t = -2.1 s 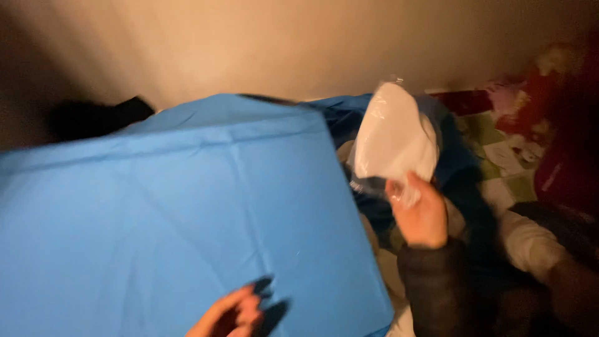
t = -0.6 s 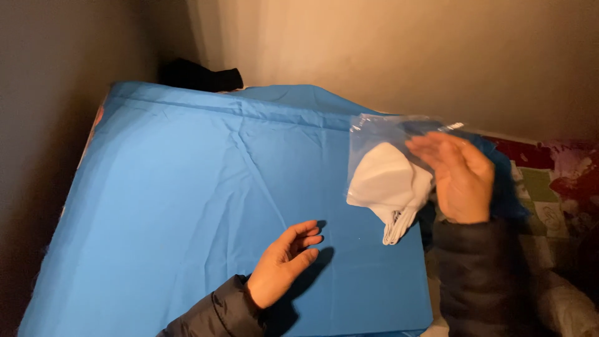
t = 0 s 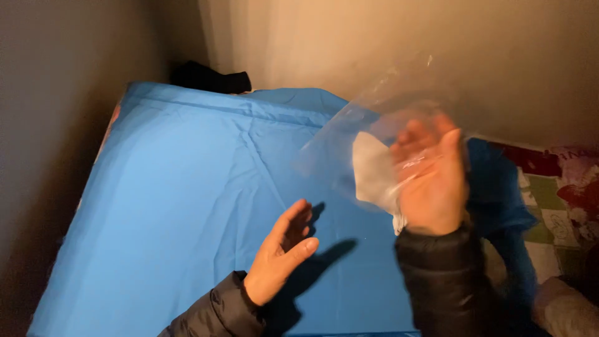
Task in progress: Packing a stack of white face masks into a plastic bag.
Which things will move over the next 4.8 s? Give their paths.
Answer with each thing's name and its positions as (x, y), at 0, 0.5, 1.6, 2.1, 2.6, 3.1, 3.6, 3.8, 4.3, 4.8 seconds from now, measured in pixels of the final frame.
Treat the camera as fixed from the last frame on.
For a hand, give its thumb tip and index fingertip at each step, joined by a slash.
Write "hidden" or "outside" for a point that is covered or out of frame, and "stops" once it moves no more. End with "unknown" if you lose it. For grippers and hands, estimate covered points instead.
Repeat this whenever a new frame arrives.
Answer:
clear plastic bag: (379, 136) (158, 142) (151, 157) stops
white face mask: hidden hidden hidden (397, 177) (484, 164) hidden hidden hidden hidden hidden
white face mask: hidden hidden hidden hidden hidden (389, 171) (391, 174) (393, 182) (277, 215) (273, 216)
left hand: (313, 242)/(304, 204) (125, 198)/(130, 173) (159, 221)/(163, 190) (240, 261)/(249, 239) (243, 256)/(255, 241) (244, 257)/(254, 240) (240, 258)/(252, 244) (235, 256)/(244, 235) (222, 239)/(221, 211) (223, 237)/(224, 225)
right hand: (453, 135)/(436, 120) (361, 189)/(374, 171) (369, 191)/(376, 174) (404, 192)/(404, 171) (488, 201)/(498, 169) (368, 188)/(381, 171) (392, 189)/(391, 179) (408, 205)/(407, 198) (310, 228)/(309, 200) (311, 224)/(297, 213)

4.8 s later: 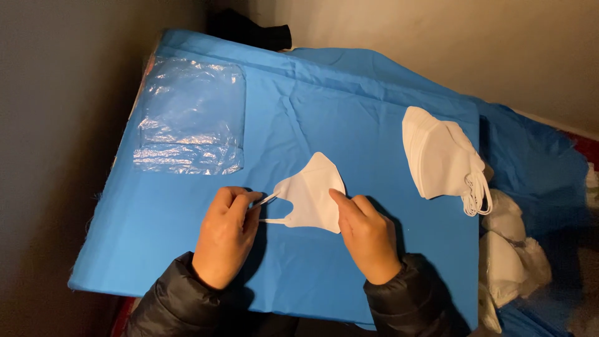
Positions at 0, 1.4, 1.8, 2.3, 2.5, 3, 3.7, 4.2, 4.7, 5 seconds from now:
white face mask: hidden (448, 155) (459, 162) (345, 227) (327, 193) (315, 192) stops
white face mask: hidden hidden hidden hidden hidden hidden hidden (446, 157) (446, 161) (451, 172)
left hand: (256, 207)/(258, 195) (293, 275)/(301, 268) (293, 273)/(303, 264) (291, 263)/(289, 218) (272, 228)/(275, 233) (262, 212)/(259, 199) (265, 224)/(267, 227) (252, 216)/(257, 219) (250, 216)/(255, 219) (247, 217)/(253, 220)
right hand: (349, 205)/(335, 192) (421, 180)/(442, 160) (462, 183)/(459, 182) (379, 244)/(371, 233) (357, 217)/(362, 185) (348, 209)/(341, 191) (421, 183)/(433, 164) (418, 180)/(436, 162) (434, 182)/(442, 170) (469, 207)/(455, 205)

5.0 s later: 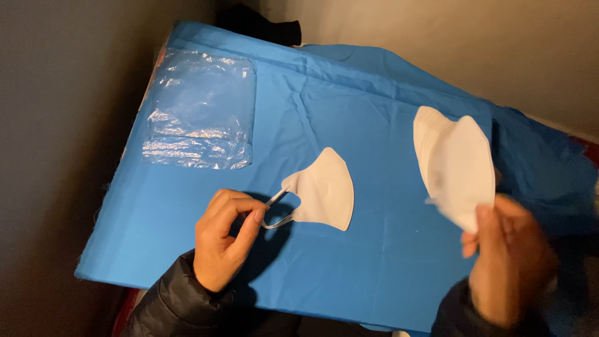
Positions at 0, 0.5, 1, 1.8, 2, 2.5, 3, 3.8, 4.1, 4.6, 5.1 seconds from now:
white face mask: (464, 174) (335, 188) (321, 191) (328, 191) (328, 191) (328, 191) hidden hidden hidden hidden hidden
white face mask: hidden hidden hidden hidden (460, 157) (467, 165) (340, 204) (329, 197) (330, 197) (330, 197) (336, 199)
left hand: (258, 210)/(264, 213) (271, 212)/(267, 183) (269, 209)/(273, 190) (256, 208)/(257, 190) (252, 206)/(256, 191) (252, 208)/(260, 195) (292, 229)/(284, 184) (279, 210)/(285, 187) (280, 208)/(284, 188) (284, 213)/(288, 190) (282, 212)/(284, 191)
right hand: (481, 210)/(466, 208) (363, 217)/(376, 183) (352, 210)/(348, 194) (427, 183)/(454, 161) (426, 182)/(450, 162) (477, 190)/(474, 180) (380, 235)/(390, 198) (362, 217)/(360, 196) (361, 216)/(359, 198) (361, 217)/(360, 197) (428, 188)/(453, 164)

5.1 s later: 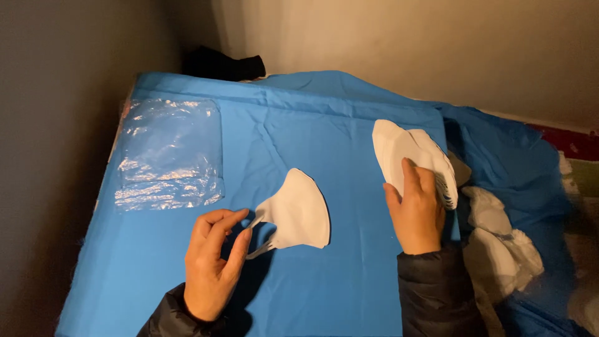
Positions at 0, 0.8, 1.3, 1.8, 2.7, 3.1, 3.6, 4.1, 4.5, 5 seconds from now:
white face mask: hidden (407, 173) (304, 211) (291, 209) (291, 209) (291, 209) (291, 209) hidden hidden hidden
white face mask: hidden hidden hidden hidden hidden (411, 159) (410, 160) (303, 215) (295, 205) (288, 208)
left hand: (246, 232)/(245, 212) (239, 230)/(243, 213) (261, 239)/(252, 201) (245, 229)/(248, 206) (252, 226)/(246, 205) (252, 225)/(245, 206) (246, 224)/(242, 206) (270, 253)/(254, 203) (245, 227)/(244, 200) (243, 228)/(244, 205)
right hand: (389, 186)/(406, 160) (422, 193)/(428, 167) (337, 232)/(343, 192) (324, 218)/(318, 199) (358, 201)/(363, 184) (384, 183)/(405, 161) (410, 180)/(408, 176) (347, 236)/(349, 208) (331, 217)/(331, 196) (323, 217)/(314, 205)

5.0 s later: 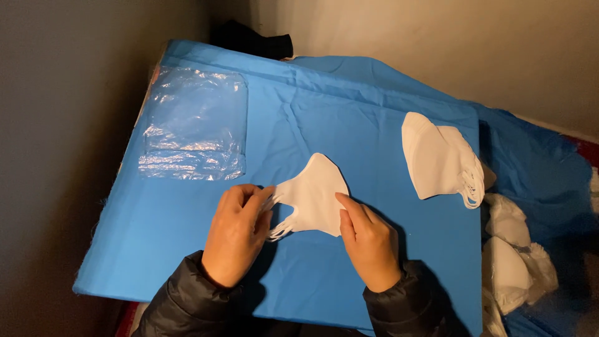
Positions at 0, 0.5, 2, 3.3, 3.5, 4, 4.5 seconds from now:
white face mask: hidden hidden (332, 196) (316, 193) stops
white face mask: hidden hidden hidden hidden hidden (436, 155) (403, 191)
left hand: (266, 210)/(270, 188) (274, 214)/(268, 188) (272, 217)/(264, 178) (271, 214)/(265, 183) (264, 211)/(262, 186) (263, 211)/(264, 188) (287, 232)/(274, 177)
right hand: (348, 209)/(340, 196) (409, 187)/(421, 166) (365, 219)/(373, 188) (414, 191)/(429, 168) (410, 181)/(436, 158) (452, 178)/(447, 157) (437, 233)/(472, 186)

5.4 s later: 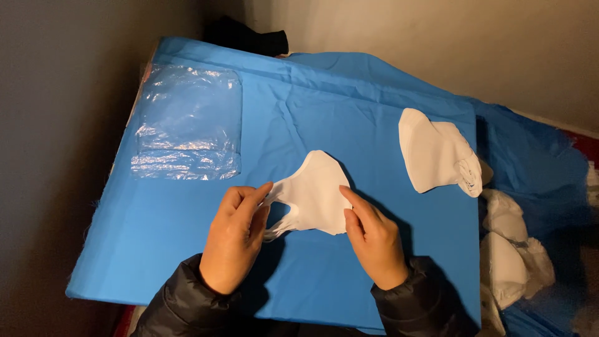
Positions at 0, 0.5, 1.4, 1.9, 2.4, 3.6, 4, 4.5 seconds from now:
white face mask: hidden hidden (436, 153) (438, 156) (438, 158) (333, 193) (317, 193) (314, 195)
right hand: (350, 210)/(344, 190) (348, 209)/(338, 193) (408, 179)/(428, 152) (416, 181)/(430, 155) (416, 179)/(430, 160) (365, 217)/(374, 181) (352, 210)/(349, 188) (349, 209)/(342, 192)

